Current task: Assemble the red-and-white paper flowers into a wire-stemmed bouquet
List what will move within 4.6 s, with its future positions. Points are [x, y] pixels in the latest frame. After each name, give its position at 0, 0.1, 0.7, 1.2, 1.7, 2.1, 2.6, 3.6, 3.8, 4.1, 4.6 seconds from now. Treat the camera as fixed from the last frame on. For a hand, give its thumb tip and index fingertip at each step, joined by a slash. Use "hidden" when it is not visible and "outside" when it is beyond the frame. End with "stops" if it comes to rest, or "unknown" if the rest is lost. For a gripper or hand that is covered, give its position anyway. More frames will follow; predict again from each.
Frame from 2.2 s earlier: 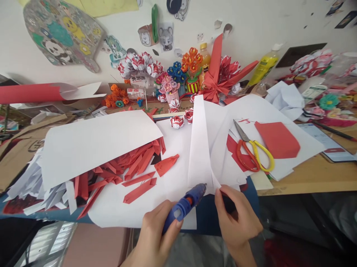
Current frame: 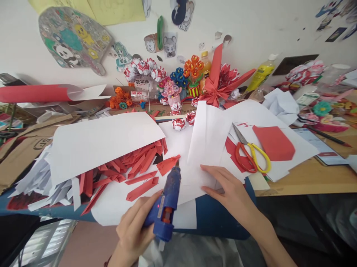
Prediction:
blue hot glue gun: [167, 202] [156, 194] [154, 184] [163, 181] [158, 179] [158, 178] [158, 185] [165, 181] [165, 179] [162, 183] [162, 183]
left hand: [154, 212]/[159, 195] [143, 204]/[147, 189] [141, 189]/[150, 175] [152, 187]/[158, 174] [147, 185]/[154, 174] [144, 183]/[152, 173] [145, 188]/[155, 175] [155, 186]/[160, 175] [156, 185]/[158, 173] [174, 196]/[177, 181] [211, 212]/[203, 180]
right hand: [205, 185]/[201, 168] [206, 185]/[202, 168] [206, 185]/[202, 171] [205, 185]/[202, 171] [205, 185]/[202, 171] [197, 160]/[188, 153] [186, 156]/[180, 156] [196, 161]/[185, 153] [205, 175]/[198, 165] [204, 180]/[199, 165] [205, 187]/[200, 163]

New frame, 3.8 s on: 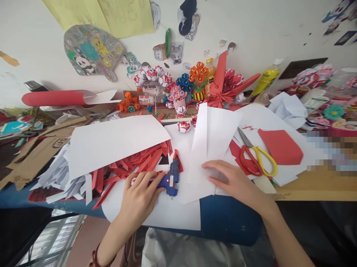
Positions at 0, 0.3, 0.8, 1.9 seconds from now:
left hand: [162, 184]/[164, 172] [179, 194]/[182, 179] [215, 212]/[207, 180] [223, 214]/[211, 180]
right hand: [210, 175]/[203, 166] [209, 180]/[204, 166] [209, 188]/[205, 164] [209, 190]/[205, 165]

